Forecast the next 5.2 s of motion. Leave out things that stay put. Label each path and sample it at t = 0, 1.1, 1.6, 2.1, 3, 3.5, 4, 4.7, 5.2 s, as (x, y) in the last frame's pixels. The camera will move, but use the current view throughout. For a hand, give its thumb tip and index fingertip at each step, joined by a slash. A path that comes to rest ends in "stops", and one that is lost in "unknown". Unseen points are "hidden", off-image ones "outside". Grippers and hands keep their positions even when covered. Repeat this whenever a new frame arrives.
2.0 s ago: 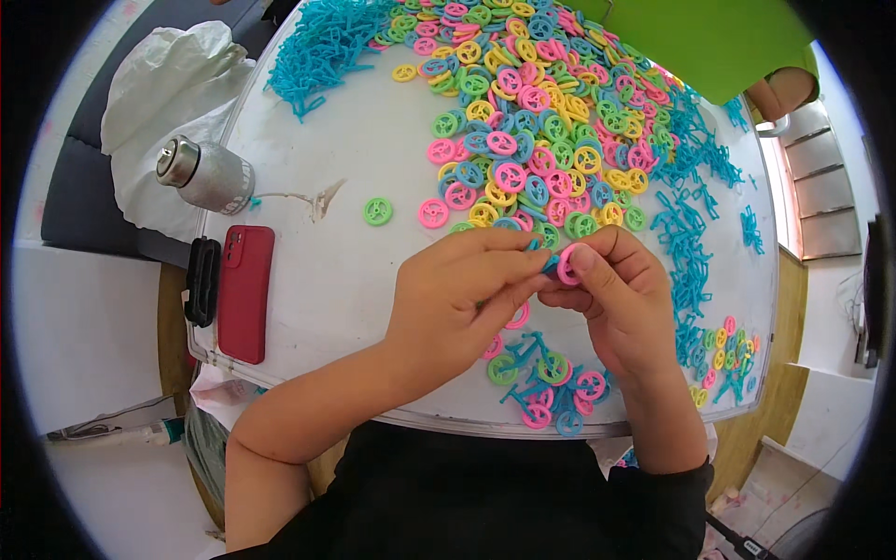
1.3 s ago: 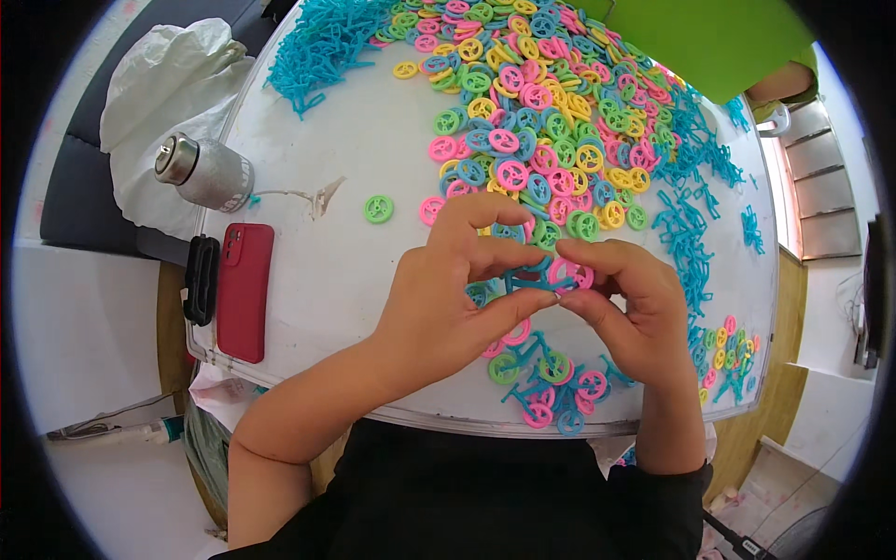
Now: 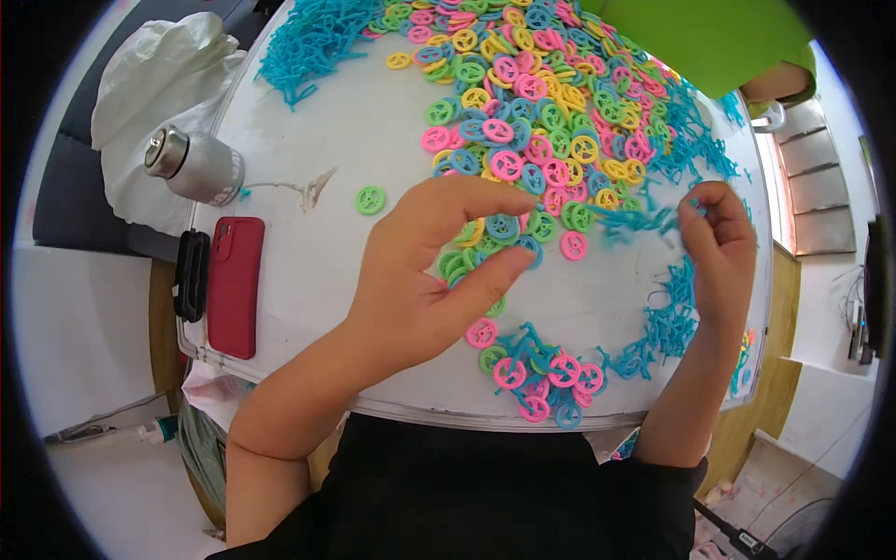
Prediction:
blue toy bicycle frame: hidden (520, 293) (521, 269) (508, 238) (547, 276) (514, 267) (536, 251) (538, 269) (552, 279)
green toy wheel: hidden (575, 216) (575, 216) (565, 235) (564, 248) (559, 262) (560, 258) (560, 295) (558, 299)
green toy wheel: hidden hidden hidden hidden hidden hidden hidden (612, 250) (573, 262)
bunch of blue plastic parts: (637, 221) (549, 258) stops
left hand: (508, 256)/(518, 213) (544, 337)/(545, 257) (526, 286)/(533, 246) (499, 248)/(507, 215) (540, 290)/(548, 257) (528, 290)/(510, 217) (511, 270)/(552, 241) (519, 269)/(526, 238) (533, 288)/(551, 266)
right hand: (680, 205)/(690, 198) (567, 293)/(574, 283) (660, 209)/(648, 186) (598, 238)/(593, 215) (583, 242)/(568, 226) (567, 278)/(553, 229) (617, 219)/(615, 183) (601, 250)/(605, 229) (576, 248)/(565, 248)

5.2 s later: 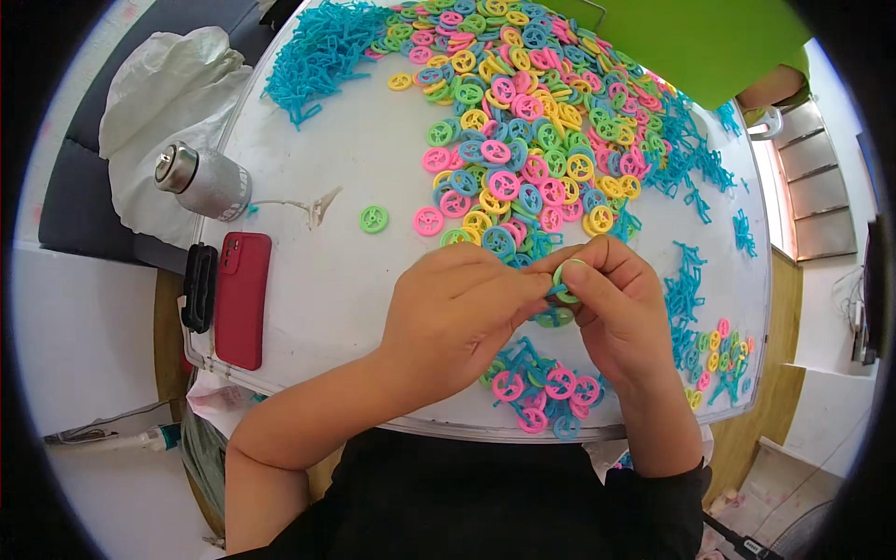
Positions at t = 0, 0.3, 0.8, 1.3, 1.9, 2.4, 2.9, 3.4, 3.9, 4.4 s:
blue toy bicycle frame: (549, 295) (550, 295) (536, 301) (549, 298) (543, 342) (537, 373) stops
green toy wheel: (554, 315) (548, 317) (535, 335) hidden hidden (519, 400) stops
green toy wheel: (568, 280) (568, 278) (560, 281) (568, 295) (579, 376) (564, 377) stops
blue toy bicycle frame: hidden hidden hidden hidden hidden hidden (532, 307) (530, 310) (512, 280) (519, 281)
yellow toy wheel: hidden hidden hidden (602, 220) (602, 220) (602, 220) (602, 220) (602, 220) (599, 218) (577, 283)
blue toy bicycle fork: hidden hidden hidden hidden hidden (599, 263) (554, 317) (551, 312) hidden hidden
left hand: (531, 305)/(547, 284) (530, 304)/(534, 290) (521, 302)/(522, 280) (533, 308)/(537, 291) (562, 376)/(569, 358) (508, 279)/(510, 242) (527, 341)/(540, 293) (530, 334)/(546, 289) (513, 293)/(520, 267) (521, 296)/(534, 267)
right hand: (571, 266)/(561, 266) (572, 270)/(564, 246) (547, 319)/(548, 259) (578, 301)/(548, 263) (605, 283)/(600, 243) (604, 280)/(598, 258) (560, 319)/(552, 299) (554, 329)/(547, 302) (609, 220)/(615, 200) (578, 282)/(567, 257)

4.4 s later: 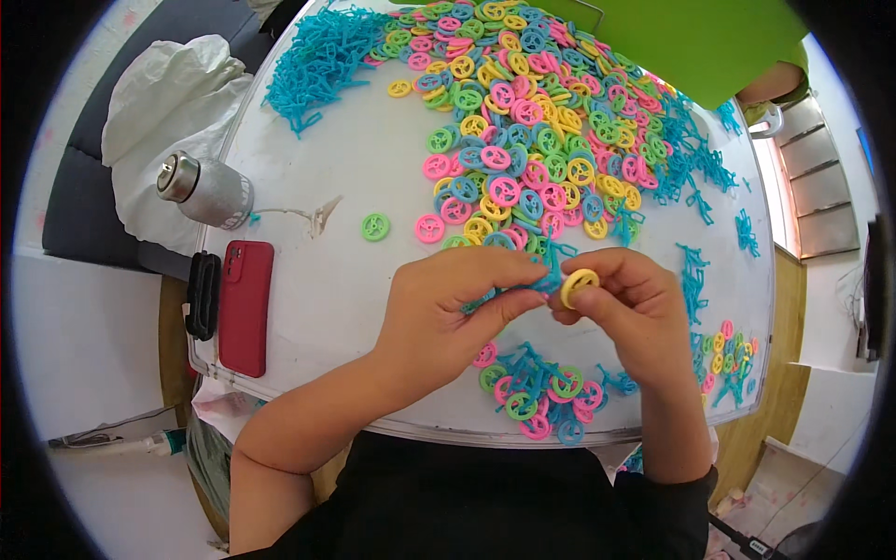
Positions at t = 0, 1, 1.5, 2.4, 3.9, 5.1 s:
blue toy bicycle frame: (521, 287) (525, 294) (532, 294) (525, 278) (548, 299) (556, 297)
yellow toy wheel: (580, 288) (564, 292) (562, 294) (551, 289) (563, 326) (545, 324)
yellow toy wheel: (595, 227) (595, 227) (595, 227) (594, 251) (574, 285) (572, 284)
left hand: (523, 302)/(535, 273) (535, 319)/(528, 269) (534, 319)/(528, 267) (510, 284)/(514, 251) (533, 306)/(541, 282) (534, 307)/(538, 293)
right hand: (580, 287)/(569, 262) (565, 311)/(559, 259) (564, 314)/(556, 273) (599, 264)/(607, 244) (578, 290)/(572, 272) (578, 289)/(575, 255)

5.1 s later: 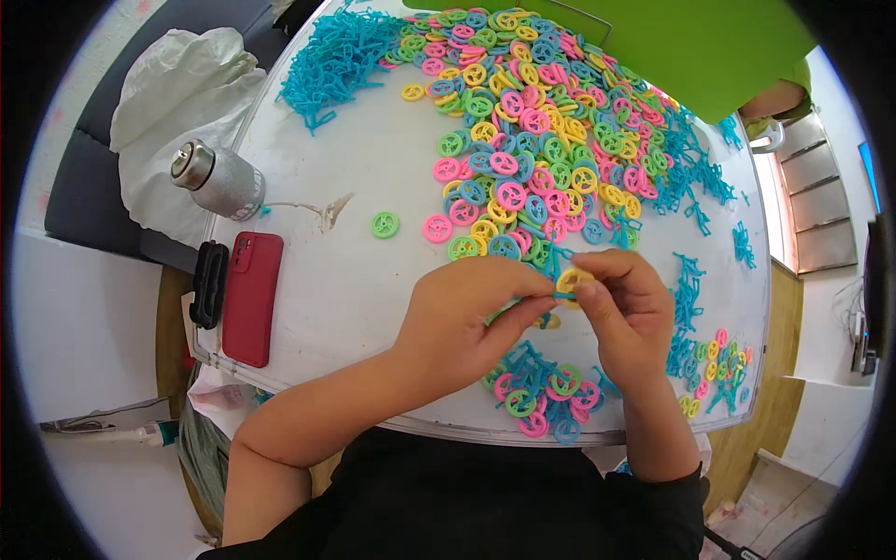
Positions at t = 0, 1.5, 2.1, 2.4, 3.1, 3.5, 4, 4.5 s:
blue toy bicycle frame: (557, 297) (541, 367) stops
yellow toy wheel: (546, 322) (567, 362) stops
yellow toy wheel: (573, 286) (531, 397) stops
blue toy bicycle frame: hidden hidden (536, 306) (544, 323) (531, 291) (532, 294) (533, 291) (542, 285)
yellow toy wheel: hidden hidden hidden hidden (602, 213) (594, 261) (596, 271) (572, 291)
blue toy bicycle fork: hidden (648, 224) (573, 320) (558, 322) hidden hidden hidden hidden
left hand: (536, 306)/(540, 292) (490, 267)/(494, 243) (546, 344)/(554, 296) (533, 347)/(556, 300) (526, 306)/(540, 282) (529, 309)/(542, 286) (530, 305)/(542, 282) (533, 306)/(547, 277)
right hand: (578, 290)/(576, 258) (660, 236)/(664, 224) (567, 323)/(577, 306) (563, 331)/(567, 312) (612, 221)/(616, 207) (604, 270)/(608, 258) (600, 277)/(608, 254) (577, 281)/(574, 281)

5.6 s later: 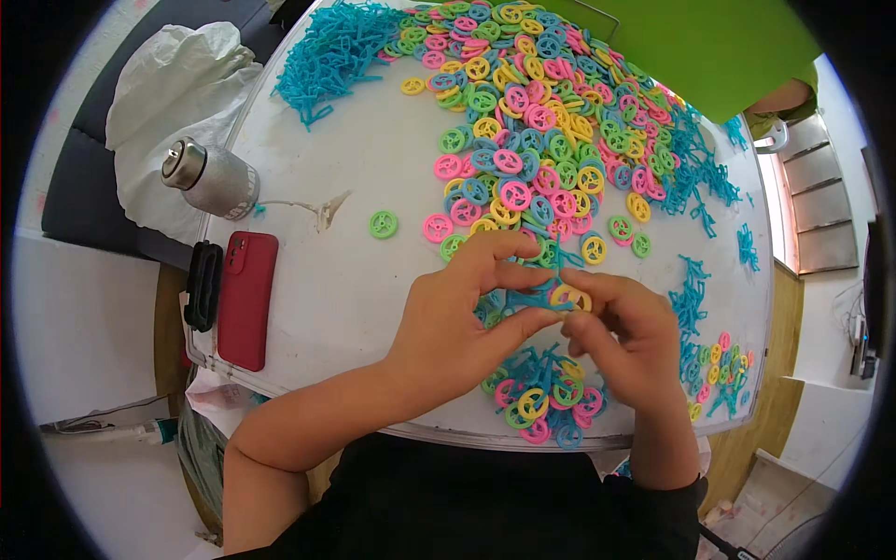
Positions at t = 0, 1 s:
blue toy bicycle frame: (532, 298) (555, 308)
left hand: (537, 321)/(525, 250) (554, 337)/(551, 270)
right hand: (570, 318)/(564, 275) (600, 285)/(578, 264)

